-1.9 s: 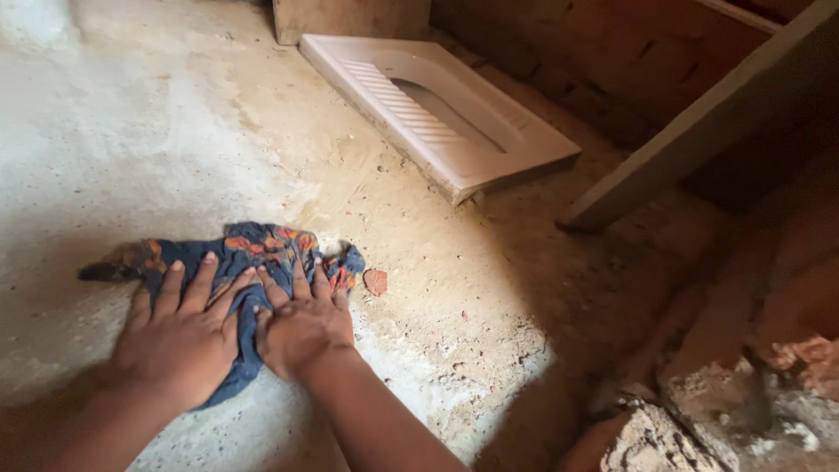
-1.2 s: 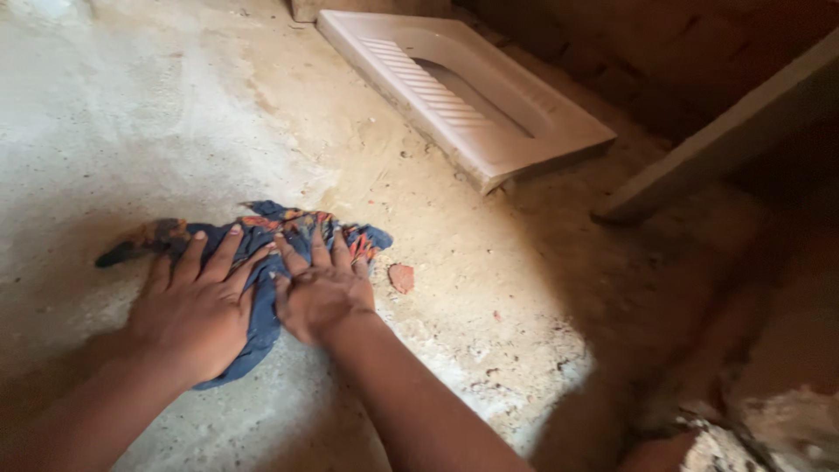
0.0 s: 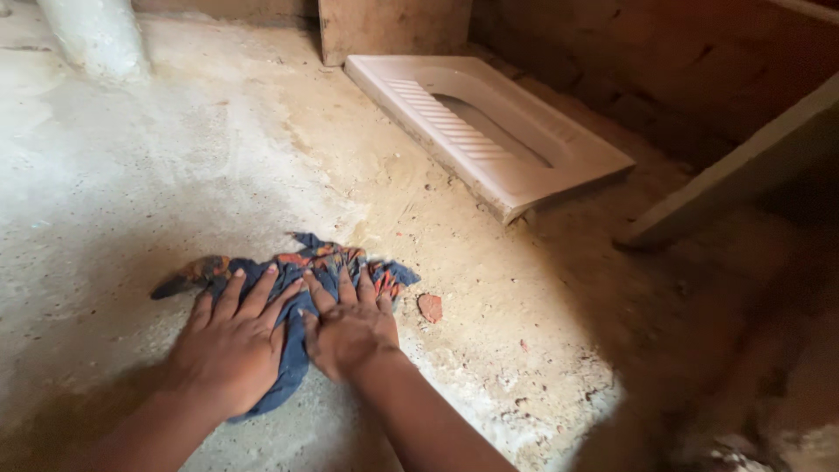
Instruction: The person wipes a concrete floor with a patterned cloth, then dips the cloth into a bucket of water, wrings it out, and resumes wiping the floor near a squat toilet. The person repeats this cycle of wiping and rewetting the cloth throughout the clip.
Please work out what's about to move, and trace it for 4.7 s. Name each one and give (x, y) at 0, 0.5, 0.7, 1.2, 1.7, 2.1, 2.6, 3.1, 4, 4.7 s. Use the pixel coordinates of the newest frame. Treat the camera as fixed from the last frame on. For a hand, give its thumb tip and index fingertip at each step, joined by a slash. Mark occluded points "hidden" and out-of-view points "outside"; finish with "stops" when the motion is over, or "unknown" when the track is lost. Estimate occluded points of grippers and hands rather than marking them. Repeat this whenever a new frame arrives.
dark blue cloth with orange pattern: (291, 288) (287, 294) (282, 309) (286, 305) (282, 298) (269, 338) (263, 309) (254, 313) (232, 313) (223, 346)
left hand: (286, 330)/(291, 277) (278, 339)/(281, 290) (275, 369)/(279, 314) (276, 356)/(281, 304) (276, 349)/(283, 294) (248, 395)/(260, 332) (254, 348)/(262, 291) (241, 365)/(245, 308) (223, 344)/(228, 294) (204, 403)/(208, 337)
right hand: (303, 314)/(310, 269) (301, 335)/(306, 288) (298, 359)/(304, 305) (299, 338)/(306, 287) (299, 337)/(303, 289) (276, 395)/(285, 333) (280, 356)/(284, 302) (268, 366)/(272, 308) (243, 362)/(249, 301) (223, 417)/(239, 342)

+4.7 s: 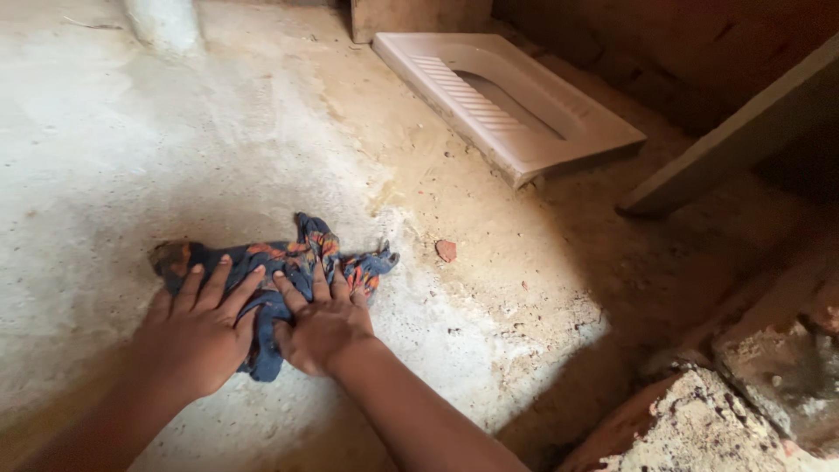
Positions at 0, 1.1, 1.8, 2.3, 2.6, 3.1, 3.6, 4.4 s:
dark blue cloth with orange pattern: (267, 275) (237, 267) (225, 267) (200, 282) (160, 314) (139, 273) (105, 303) (36, 321)
left hand: (252, 322)/(253, 270) (223, 305)/(222, 258) (210, 305)/(215, 256) (187, 333)/(189, 279) (145, 369)/(149, 308) (129, 322)/(128, 272) (99, 353)/(88, 292) (35, 370)/(31, 306)
right hand: (272, 327)/(281, 272) (245, 312)/(252, 258) (230, 309)/(233, 257) (204, 332)/(215, 274) (160, 372)/(176, 304) (143, 310)/(142, 258) (113, 348)/(122, 288) (54, 355)/(50, 301)

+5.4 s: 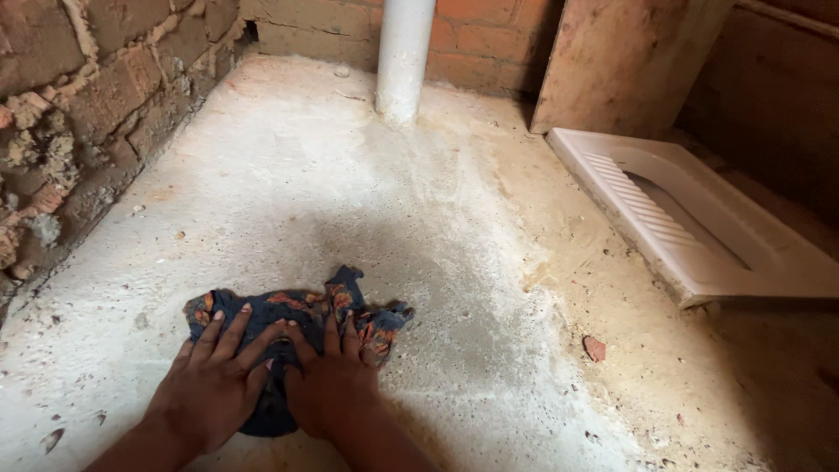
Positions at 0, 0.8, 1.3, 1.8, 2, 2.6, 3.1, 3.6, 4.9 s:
dark blue cloth with orange pattern: (283, 328) (273, 319) (259, 317) (257, 297) (244, 302) (232, 307) (226, 287) (224, 312) (222, 307)
left hand: (268, 373)/(278, 321) (254, 365)/(263, 313) (241, 355)/(252, 305) (241, 328)/(245, 282) (229, 343)/(235, 291) (209, 347)/(217, 305) (212, 312)/(214, 262) (209, 350)/(214, 297) (211, 349)/(211, 298)
right hand: (284, 370)/(294, 321) (273, 356)/(282, 311) (260, 356)/(266, 308) (256, 327)/(263, 286) (246, 337)/(253, 294) (229, 342)/(239, 301) (227, 314)/(234, 278) (226, 352)/(235, 310) (224, 343)/(237, 308)

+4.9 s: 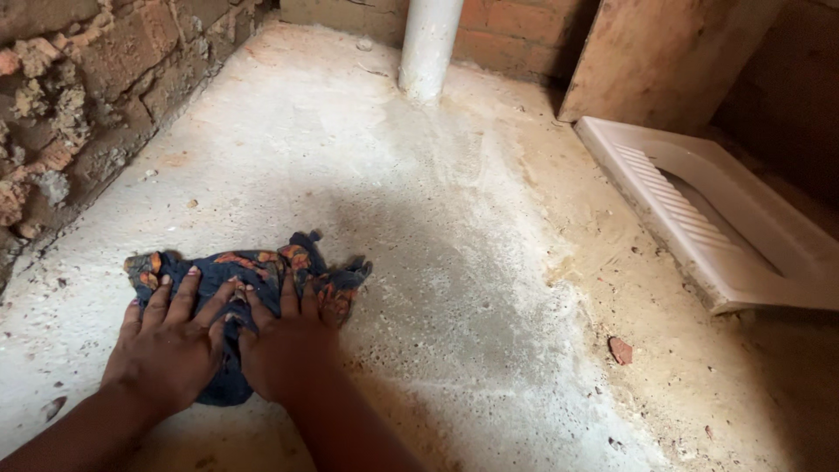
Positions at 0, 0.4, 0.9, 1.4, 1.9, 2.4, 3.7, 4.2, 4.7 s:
dark blue cloth with orange pattern: (239, 291) (247, 279) (246, 283) (248, 301) (252, 264) (247, 292) (243, 282) (247, 282) (251, 262)
left hand: (225, 334)/(227, 280) (230, 312)/(234, 263) (229, 319)/(234, 265) (228, 344)/(234, 286) (238, 290)/(241, 240) (228, 331)/(227, 279) (228, 319)/(228, 267) (233, 317)/(238, 263) (236, 291)/(237, 247)
right hand: (240, 330)/(254, 293) (248, 309)/(254, 270) (246, 316)/(256, 280) (247, 342)/(257, 300) (257, 292)/(264, 256) (244, 327)/(256, 291) (246, 321)/(255, 279) (248, 316)/(263, 273) (255, 291)/(263, 256)

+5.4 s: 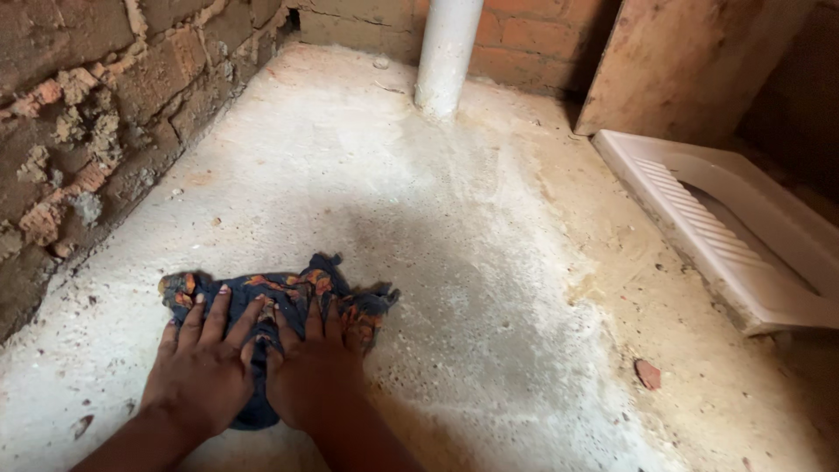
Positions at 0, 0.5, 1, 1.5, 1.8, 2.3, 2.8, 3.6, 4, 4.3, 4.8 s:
dark blue cloth with orange pattern: (267, 312) (272, 281) (267, 312) (271, 286) (273, 279) (261, 316) (264, 292) (258, 313) (265, 304) (266, 293) (263, 322)
left hand: (253, 348)/(253, 297) (259, 307)/(261, 261) (249, 360)/(253, 305) (257, 321)/(260, 271) (262, 304)/(264, 260) (246, 356)/(250, 303) (251, 319)/(251, 274) (240, 358)/(248, 299) (249, 339)/(253, 289) (253, 323)/(254, 275) (249, 364)/(251, 309)
right hand: (270, 351)/(282, 311) (276, 310)/(280, 274) (269, 352)/(276, 312) (271, 321)/(278, 280) (275, 309)/(281, 271) (261, 361)/(270, 318) (262, 324)/(269, 289) (257, 357)/(266, 318) (264, 346)/(271, 307) (268, 330)/(272, 295) (270, 368)/(278, 325)

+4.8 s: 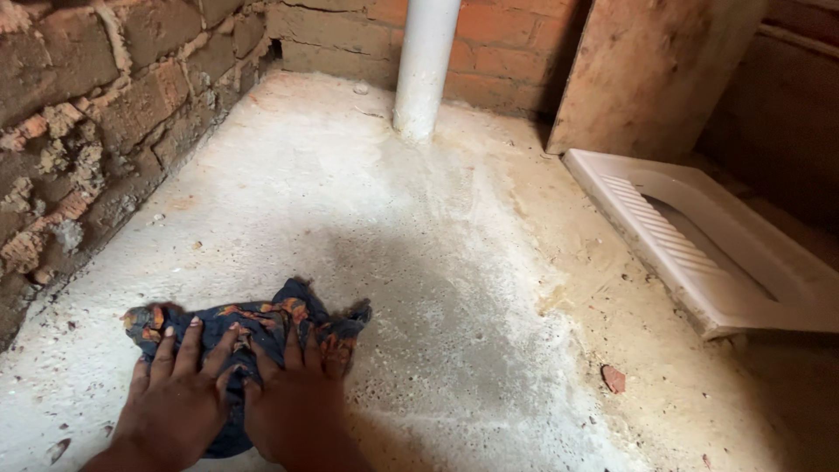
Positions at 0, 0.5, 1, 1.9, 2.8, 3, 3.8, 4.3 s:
dark blue cloth with orange pattern: (241, 341) (260, 319) (258, 302) (249, 305) (245, 335) (247, 326) (247, 314) (251, 309)
left hand: (228, 383)/(230, 328) (247, 350)/(250, 300) (247, 331)/(243, 287) (237, 336)/(240, 287) (227, 378)/(233, 319) (231, 359)/(236, 309) (230, 355)/(234, 299) (237, 344)/(244, 291)
right hand: (247, 387)/(257, 343) (262, 354)/(268, 309) (264, 336)/(271, 297) (248, 333)/(257, 296) (245, 375)/(252, 331) (246, 361)/(257, 324) (246, 350)/(254, 315) (252, 345)/(258, 311)

